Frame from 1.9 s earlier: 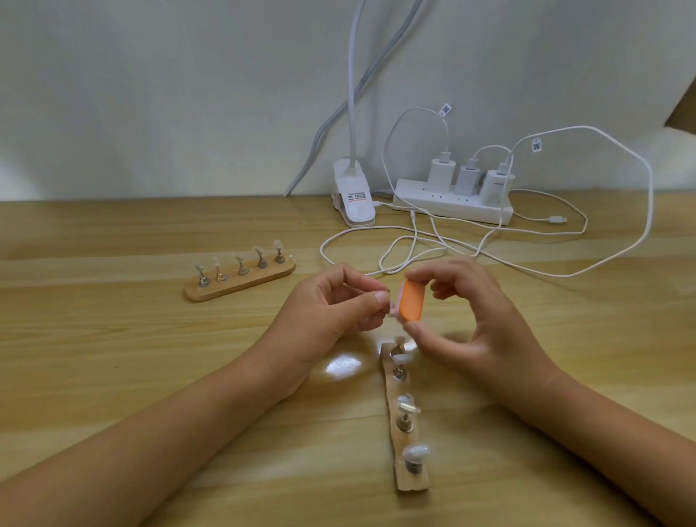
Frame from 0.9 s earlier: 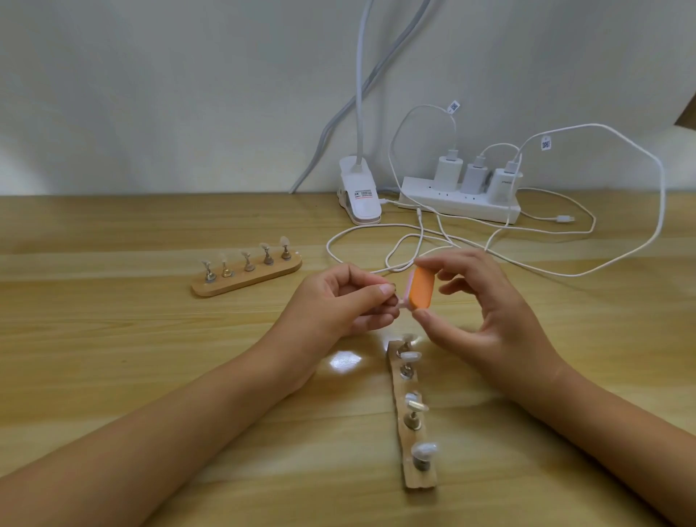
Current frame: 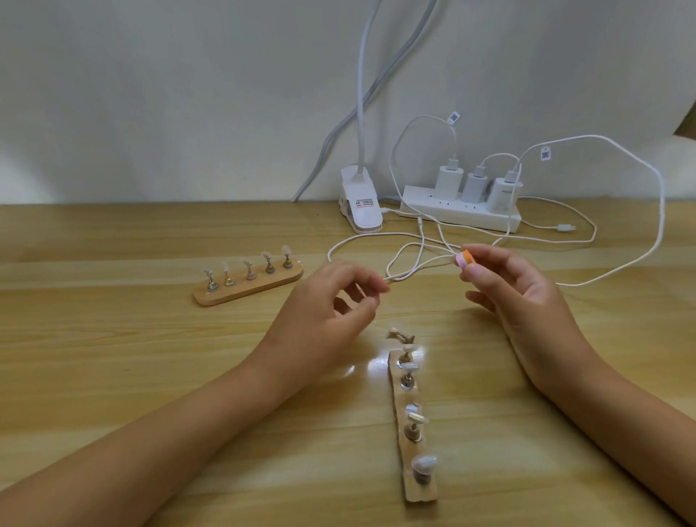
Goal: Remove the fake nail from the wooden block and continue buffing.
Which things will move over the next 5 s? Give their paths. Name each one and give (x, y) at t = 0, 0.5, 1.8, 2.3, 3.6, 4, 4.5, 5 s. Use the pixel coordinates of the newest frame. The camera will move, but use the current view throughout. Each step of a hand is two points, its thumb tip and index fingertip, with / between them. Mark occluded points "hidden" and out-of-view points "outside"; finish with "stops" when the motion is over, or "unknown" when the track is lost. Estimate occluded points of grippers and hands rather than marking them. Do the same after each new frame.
orange and pink nail buffer: (464, 259) (451, 268) (427, 295) (411, 314) (420, 300) (417, 303) (422, 295) (414, 304)
fake nail on metal holder: (401, 336) (401, 336) (402, 298) hidden (400, 324) (398, 324) (402, 312) (399, 299)
left hand: (376, 302)/(390, 292) (359, 304)/(387, 290) (394, 307)/(409, 302) (402, 319)/(411, 328) (399, 317)/(410, 327) (398, 316)/(409, 327) (396, 313)/(406, 325) (396, 312)/(404, 313)
right hand: (472, 272)/(461, 246) (452, 280)/(445, 260) (425, 321)/(423, 265) (411, 338)/(410, 280) (419, 331)/(410, 277) (421, 328)/(407, 273) (419, 323)/(414, 266) (411, 327)/(415, 274)

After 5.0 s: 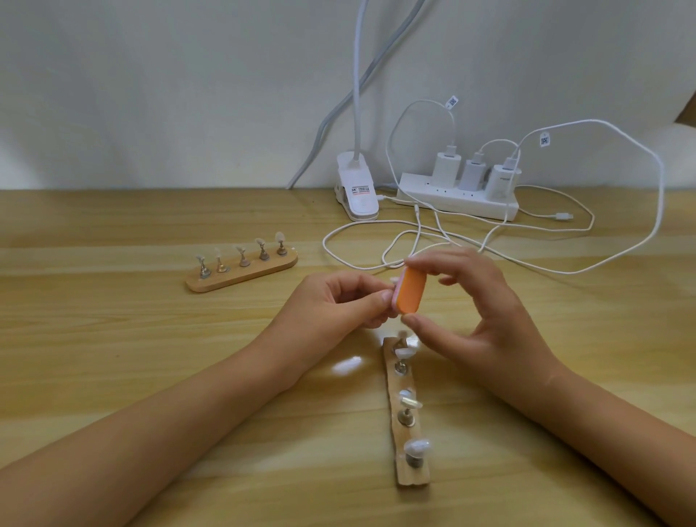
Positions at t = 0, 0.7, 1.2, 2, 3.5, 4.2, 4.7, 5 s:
orange and pink nail buffer: (409, 290) (416, 289) (416, 280) (423, 277) (410, 308) (416, 292) (410, 290) (412, 282)
right hand: (405, 313)/(411, 259) (408, 311)/(417, 260) (416, 306)/(419, 255) (422, 306)/(418, 255) (413, 324)/(402, 269) (416, 316)/(404, 264) (410, 312)/(404, 259) (411, 311)/(408, 254)

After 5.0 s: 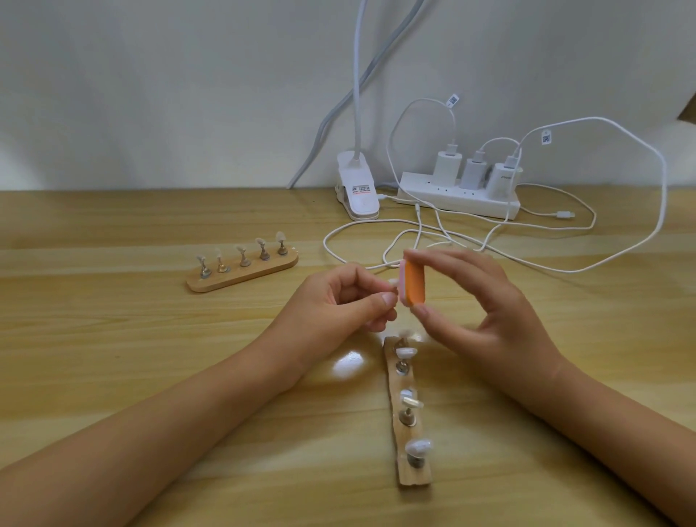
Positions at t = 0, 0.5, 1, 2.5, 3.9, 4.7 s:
orange and pink nail buffer: (412, 281) (421, 272) (404, 294) (440, 268) (427, 272) (419, 300)
left hand: (390, 300)/(391, 298) (396, 301)/(393, 295) (393, 302)/(395, 302) (403, 297)/(405, 291) (398, 299)/(404, 292) (406, 307)/(412, 301)
right hand: (412, 310)/(408, 253) (420, 299)/(420, 243) (410, 314)/(405, 255) (425, 288)/(423, 250) (415, 300)/(423, 252) (413, 317)/(411, 266)

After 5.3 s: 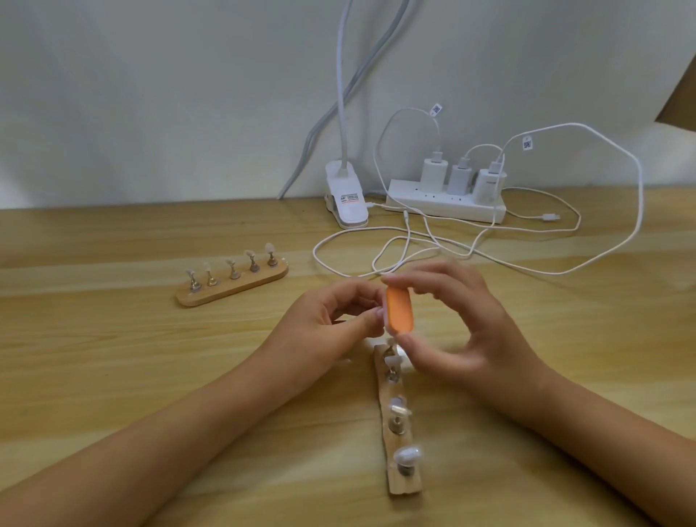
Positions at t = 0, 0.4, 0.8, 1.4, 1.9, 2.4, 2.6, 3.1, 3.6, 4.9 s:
orange and pink nail buffer: (398, 310) (406, 286) (419, 275) (422, 276) (427, 274) (432, 269) (437, 264) (435, 266) (432, 266) (427, 268)
fake nail on metal holder: hidden (390, 301) (391, 300) (391, 298) (392, 299) (367, 270) (352, 267) (404, 380) (400, 395) (399, 347)
fake nail on metal holder: (397, 419) (397, 419) (397, 419) (397, 419) (397, 419) (397, 419) (397, 419) (397, 419) (397, 419) (406, 366)
rough-edged wooden nail block: (396, 422) (396, 422) (396, 422) (396, 422) (396, 422) (396, 422) (396, 422) (396, 422) (396, 422) (404, 370)
left hand: (396, 316)/(401, 309) (389, 306)/(395, 302) (384, 307)/(390, 301) (386, 309)/(393, 303) (386, 305)/(395, 302) (371, 281)/(380, 268) (363, 279)/(360, 268) (401, 384)/(395, 376) (397, 393)/(397, 383) (408, 374)/(399, 367)
right hand: (398, 326)/(390, 274) (396, 312)/(394, 268) (403, 296)/(409, 254) (412, 300)/(413, 250) (420, 295)/(427, 251) (424, 293)/(425, 258) (438, 282)/(432, 252) (432, 277)/(427, 256) (431, 274)/(425, 257) (427, 284)/(422, 253)

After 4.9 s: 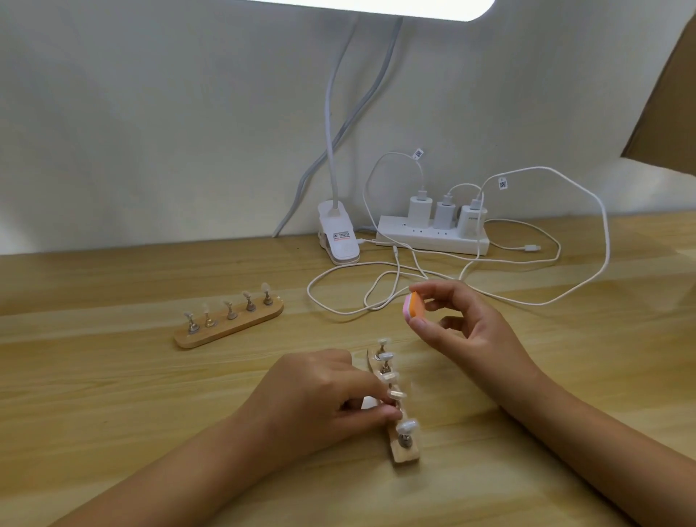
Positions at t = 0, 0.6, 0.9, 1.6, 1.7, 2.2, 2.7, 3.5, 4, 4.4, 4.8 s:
orange and pink nail buffer: (413, 306) (429, 293) (394, 327) (385, 344) (400, 319) (405, 320) (406, 333) (406, 309) (391, 325) (391, 330) (410, 311)
fake nail on metal holder: (397, 403) (372, 332) (374, 333) (379, 337) (380, 337) (384, 338) (377, 342) (373, 328) (364, 325) (368, 325) (378, 332)
left hand: (399, 412)/(390, 405) (372, 345)/(378, 336) (376, 347)/(390, 346) (378, 346)/(393, 348) (373, 344)/(386, 345) (381, 353)/(386, 342) (388, 356)/(384, 341) (376, 343)/(381, 335) (377, 338)/(376, 326) (373, 335)/(381, 329) (377, 346)/(386, 338)
right hand: (413, 322)/(409, 292) (448, 297)/(404, 282) (398, 351)/(388, 300) (386, 363)/(381, 309) (394, 340)/(394, 294) (407, 342)/(399, 280) (398, 354)/(414, 311) (404, 335)/(399, 293) (397, 353)/(390, 299) (392, 359)/(384, 308) (409, 334)/(413, 285)

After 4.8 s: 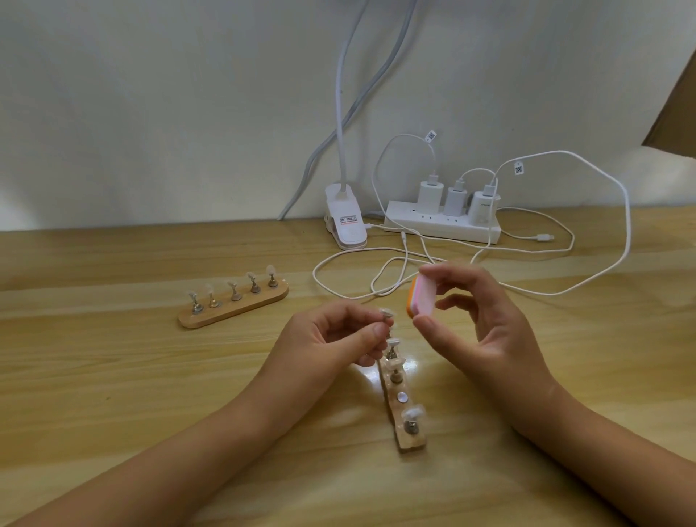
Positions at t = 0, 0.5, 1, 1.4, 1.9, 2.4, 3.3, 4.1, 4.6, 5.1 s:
orange and pink nail buffer: (421, 296) (403, 314) (407, 317) (401, 320) (406, 329) (404, 326) (411, 309) (410, 322) (417, 326) (417, 332)
fake nail on metal holder: (387, 316) hidden hidden hidden hidden hidden (387, 320) (397, 332) (393, 329) (397, 336)
left hand: (386, 330)/(395, 322) (391, 334)/(395, 332) (393, 340)/(399, 336) (391, 343)/(399, 336) (393, 340)/(400, 334) (393, 342)/(399, 339) (391, 331)/(397, 326) (396, 343)/(395, 338) (391, 336)/(392, 335) (391, 338)/(396, 334)
right hand: (420, 318)/(424, 268) (400, 339)/(400, 278) (402, 336)/(396, 292) (397, 341)/(389, 300) (405, 346)/(392, 311) (402, 347)/(390, 305) (398, 336)/(399, 295) (410, 330)/(393, 309) (420, 332)/(397, 309) (416, 339)/(396, 312)

